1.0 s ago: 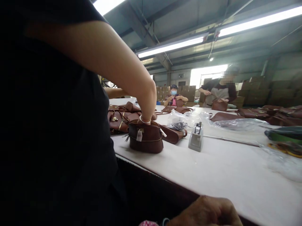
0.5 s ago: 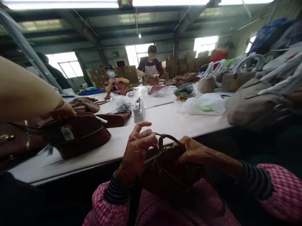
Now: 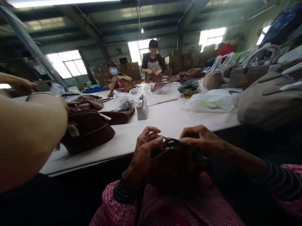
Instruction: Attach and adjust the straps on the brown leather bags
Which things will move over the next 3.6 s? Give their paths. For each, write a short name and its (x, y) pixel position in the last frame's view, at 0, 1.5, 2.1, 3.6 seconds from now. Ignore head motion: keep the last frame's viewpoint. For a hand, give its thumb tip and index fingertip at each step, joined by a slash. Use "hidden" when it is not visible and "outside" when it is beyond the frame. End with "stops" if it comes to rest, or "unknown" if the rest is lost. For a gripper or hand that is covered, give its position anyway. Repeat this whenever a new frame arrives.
left hand: (162, 137)/(158, 132) (157, 143)/(162, 143) (162, 142)/(161, 141) (161, 133)/(159, 131)
right hand: (180, 142)/(182, 145) (182, 148)/(181, 150) (182, 142)/(180, 143) (203, 136)/(213, 142)

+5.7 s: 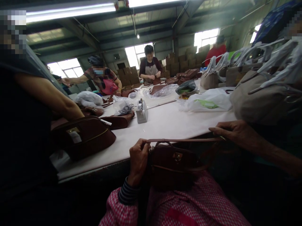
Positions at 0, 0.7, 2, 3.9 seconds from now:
brown leather handbag with shoulder strap: (173, 167) (163, 163) (168, 172) (168, 168)
left hand: (151, 143)/(150, 146) (157, 127)/(153, 134) (153, 153)/(153, 147) (147, 138)/(143, 145)
right hand: (211, 129)/(221, 138) (170, 153)/(167, 147) unknown

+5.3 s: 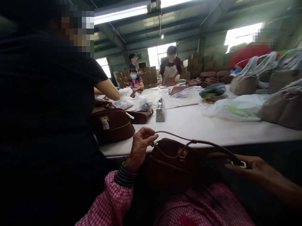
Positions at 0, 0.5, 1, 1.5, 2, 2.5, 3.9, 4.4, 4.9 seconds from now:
brown leather handbag with shoulder strap: (173, 165) (177, 167) (182, 176) (190, 174) (192, 175) (185, 174) (185, 172) (187, 175) (190, 172)
left hand: (158, 136)/(153, 134) (166, 138)/(160, 135) (146, 125)/(147, 124) (155, 136)/(157, 136) (165, 155)/(164, 154) (157, 137)/(157, 141) (162, 152)/(162, 152) (164, 149)/(164, 149) (169, 145)/(169, 144)

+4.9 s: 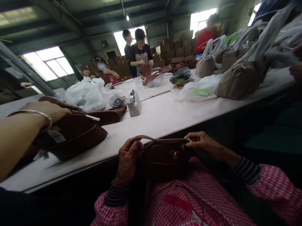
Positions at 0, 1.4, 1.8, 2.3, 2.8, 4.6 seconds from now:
brown leather handbag with shoulder strap: (164, 159) (158, 163) (158, 163) (152, 168) (152, 167) (150, 164)
left hand: (140, 139)/(142, 139) (145, 150)/(145, 150) (147, 151)/(148, 147) (139, 153)/(139, 150) (135, 156)/(136, 151) (141, 137)/(138, 134)
right hand: (186, 145)/(183, 143) (197, 152)/(192, 151) (173, 150)/(167, 143) (189, 144)/(182, 144) unknown

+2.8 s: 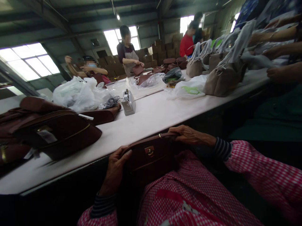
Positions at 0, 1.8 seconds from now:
left hand: (132, 151)/(133, 148) (137, 133)/(134, 130)

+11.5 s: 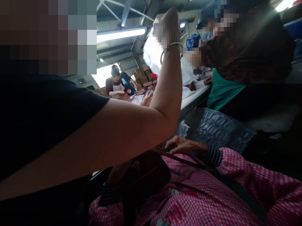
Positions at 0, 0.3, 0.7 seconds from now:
right hand: (170, 154)/(167, 154) (171, 152)/(166, 157) (139, 151)/(140, 152)

